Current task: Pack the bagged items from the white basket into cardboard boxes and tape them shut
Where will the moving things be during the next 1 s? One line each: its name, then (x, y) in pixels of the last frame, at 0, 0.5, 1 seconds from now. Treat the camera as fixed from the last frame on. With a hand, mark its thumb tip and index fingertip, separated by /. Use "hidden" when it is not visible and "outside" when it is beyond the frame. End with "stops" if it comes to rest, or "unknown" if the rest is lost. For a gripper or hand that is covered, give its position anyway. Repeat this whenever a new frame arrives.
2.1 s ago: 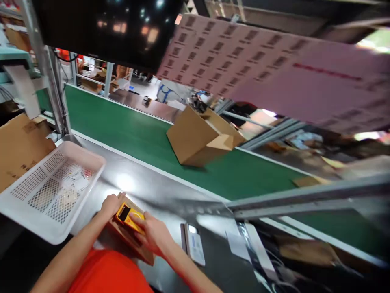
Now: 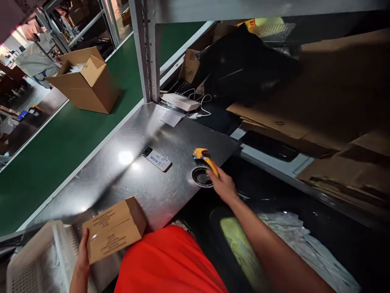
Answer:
small brown cardboard box: (113, 230) (112, 230) (110, 218)
yellow tape dispenser: (204, 168) (184, 179) hidden
left hand: (87, 228)/(99, 230) (90, 236)/(103, 229) (87, 242)/(108, 228)
right hand: (206, 169)/(207, 163) (125, 226)/(124, 208) (92, 196)/(101, 185)

